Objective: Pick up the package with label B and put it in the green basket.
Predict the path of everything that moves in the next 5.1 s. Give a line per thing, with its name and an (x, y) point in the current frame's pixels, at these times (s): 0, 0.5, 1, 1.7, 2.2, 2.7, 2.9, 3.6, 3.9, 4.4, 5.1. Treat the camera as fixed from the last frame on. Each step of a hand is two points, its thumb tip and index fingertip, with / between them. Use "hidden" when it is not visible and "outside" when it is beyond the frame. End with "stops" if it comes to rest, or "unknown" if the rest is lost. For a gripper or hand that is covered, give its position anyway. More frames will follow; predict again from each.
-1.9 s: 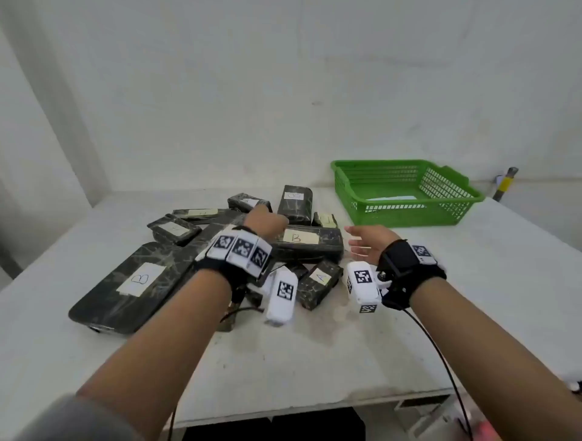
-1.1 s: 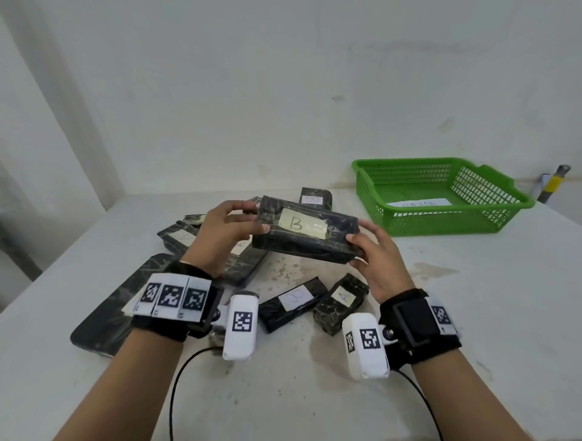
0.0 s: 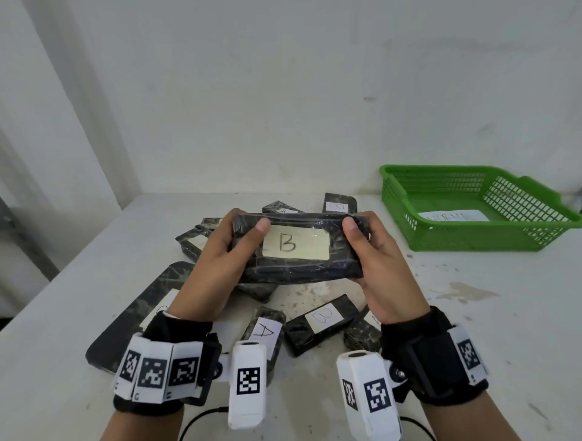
black wrapped package with yellowish B label: (299, 247) (316, 179) (325, 174) (317, 180) (325, 165) (316, 156) (314, 158) (322, 157) (319, 161) (305, 170) (315, 172)
left hand: (269, 216)/(262, 235) (283, 146)/(263, 166) (295, 142)/(279, 156) (287, 166)/(270, 155) (285, 191)/(255, 129) (270, 175)/(243, 127) (273, 181)/(242, 130) (308, 184)/(253, 123) (303, 188)/(253, 132) (285, 194)/(241, 132) (259, 148)/(259, 147)
right hand: (345, 221)/(338, 222) (363, 151)/(363, 165) (355, 149)/(371, 158) (353, 159)/(360, 155) (371, 162)/(372, 132) (374, 174)/(385, 117) (370, 172)/(378, 125) (346, 179)/(364, 134) (332, 190)/(366, 139) (369, 153)/(346, 150) (380, 153)/(358, 158)

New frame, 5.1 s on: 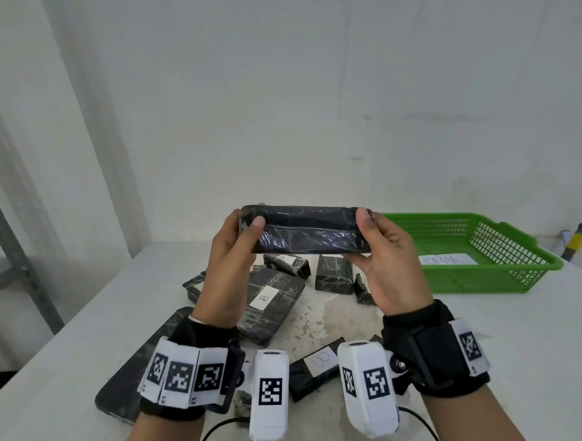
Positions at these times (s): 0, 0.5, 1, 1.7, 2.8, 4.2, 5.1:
black wrapped package with yellowish B label: (306, 229) (302, 237) (301, 238) (305, 244) (296, 230) (296, 243) (285, 241)
left hand: (262, 211)/(262, 207) (269, 211)/(276, 222) (286, 228)/(274, 226) (294, 235)/(274, 230) (266, 241)/(264, 227) (273, 243)/(267, 230) (236, 224)/(222, 198)
right hand: (359, 212)/(342, 216) (344, 217)/(336, 220) (324, 221)/(331, 221) (310, 231)/(330, 224) (346, 214)/(330, 215) (301, 252)/(326, 223) (337, 251)/(348, 216)

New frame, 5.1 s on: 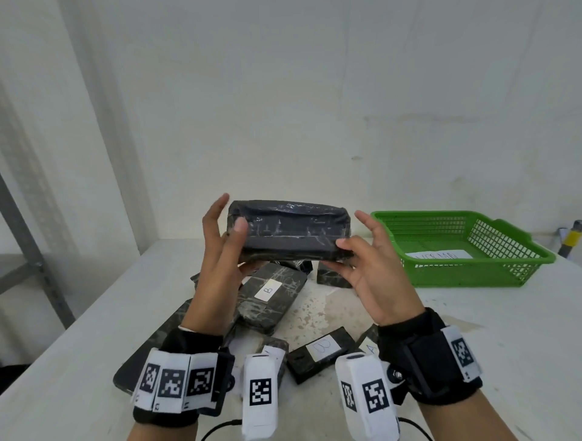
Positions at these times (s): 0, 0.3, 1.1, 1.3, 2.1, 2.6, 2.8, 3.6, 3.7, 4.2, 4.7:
black wrapped package with yellowish B label: (289, 231) (294, 246) (297, 253) (303, 253) (300, 257) (300, 255) (289, 248) (299, 234) (301, 232) (297, 230) (296, 235)
left hand: (246, 213)/(232, 192) (246, 237)/(261, 232) (267, 231)/(265, 232) (282, 228)/(274, 231) (284, 232)/(273, 239) (285, 233)/(274, 236) (272, 228)/(261, 232) (265, 246)/(260, 229) (269, 244)/(266, 228) (279, 249)/(270, 235) (284, 257)/(272, 241)
right hand: (338, 241)/(348, 209) (337, 229)/(327, 222) (325, 226)/(329, 237) (326, 225)/(336, 236) (307, 237)/(332, 242) (307, 238)/(336, 239) (307, 246)/(342, 223) (338, 238)/(328, 229) (339, 236)/(329, 229) (323, 242)/(323, 230) (310, 245)/(318, 231)

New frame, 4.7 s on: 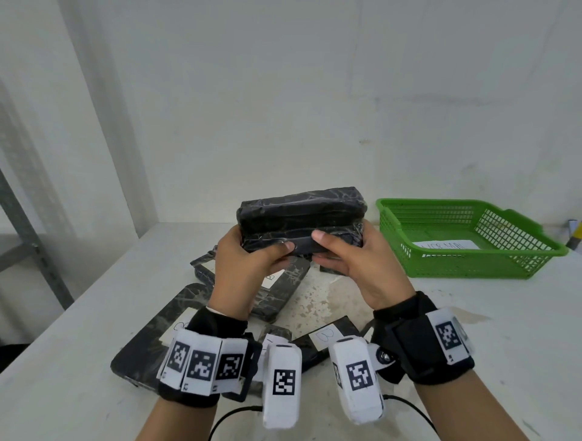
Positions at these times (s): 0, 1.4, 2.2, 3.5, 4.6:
black wrapped package with yellowish B label: (302, 221) (291, 231) (303, 236) (285, 229) (298, 245)
left hand: (289, 244)/(276, 227) (263, 213)/(258, 213) (285, 220)/(260, 220) (257, 229)/(238, 229) (307, 225)/(283, 183)
right hand: (317, 232)/(326, 217) (340, 211)/(337, 240) (326, 212)/(325, 221) (357, 217)/(348, 204) (311, 225)/(300, 228)

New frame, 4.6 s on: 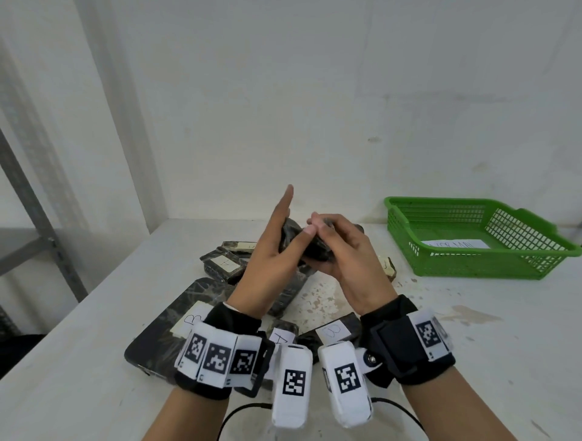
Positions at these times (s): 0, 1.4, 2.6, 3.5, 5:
black wrapped package with yellowish B label: (306, 241) (311, 235) (316, 233) (326, 221) (325, 236)
left hand: (314, 221)/(292, 179) (302, 229)/(301, 214) (305, 254)/(307, 217) (316, 228)/(307, 201) (314, 229)/(309, 227)
right hand: (319, 221)/(308, 225) (331, 220)/(325, 221) (333, 218)/(325, 221) (324, 239)/(340, 202) (333, 215)/(322, 223)

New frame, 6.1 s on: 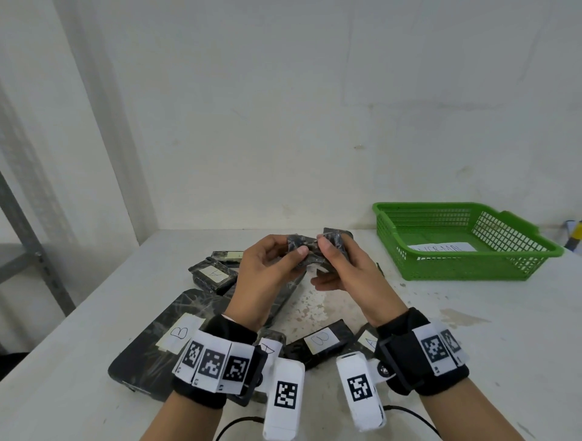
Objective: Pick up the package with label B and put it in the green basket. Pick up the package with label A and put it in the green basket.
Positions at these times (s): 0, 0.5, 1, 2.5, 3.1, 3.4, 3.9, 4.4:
black wrapped package with yellowish B label: (316, 252) (322, 235) (390, 231) (410, 231) stops
small dark package with white A label: (269, 350) (269, 350) (269, 350) (269, 350) (269, 350) (269, 350) (269, 350) (271, 338)
left hand: (302, 247)/(300, 244) (269, 222)/(285, 225) (337, 228)/(362, 249) (402, 240)/(401, 221) (399, 227)/(381, 220) (346, 245)/(344, 247) (249, 298)/(251, 301) (258, 307)/(250, 300)
right hand: (323, 238)/(315, 237) (360, 253)/(361, 223) (435, 230)/(438, 213) (435, 227)/(441, 227) (441, 212)/(436, 211) (408, 239)/(400, 234) (272, 328)/(288, 328) (279, 321)/(277, 316)

